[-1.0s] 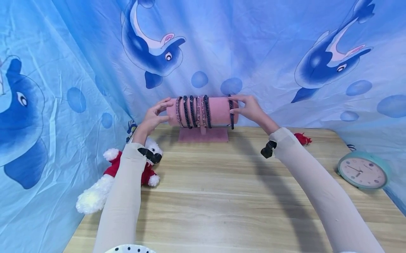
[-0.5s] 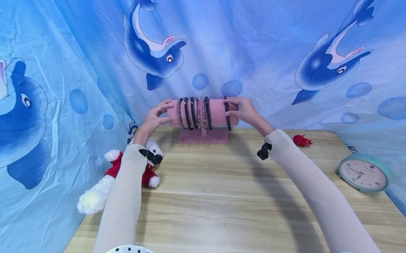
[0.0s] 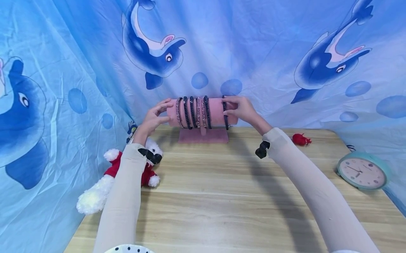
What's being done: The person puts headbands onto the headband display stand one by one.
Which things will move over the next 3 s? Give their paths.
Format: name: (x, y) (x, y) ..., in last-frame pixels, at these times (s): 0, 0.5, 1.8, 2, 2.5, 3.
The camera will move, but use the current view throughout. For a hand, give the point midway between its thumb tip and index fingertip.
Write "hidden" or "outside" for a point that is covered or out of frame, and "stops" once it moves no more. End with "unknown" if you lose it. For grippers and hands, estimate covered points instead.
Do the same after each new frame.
black beaded headband: (225, 112) (222, 113) (217, 113) stops
right hand: (219, 105) (217, 105) (213, 108) (213, 108) stops

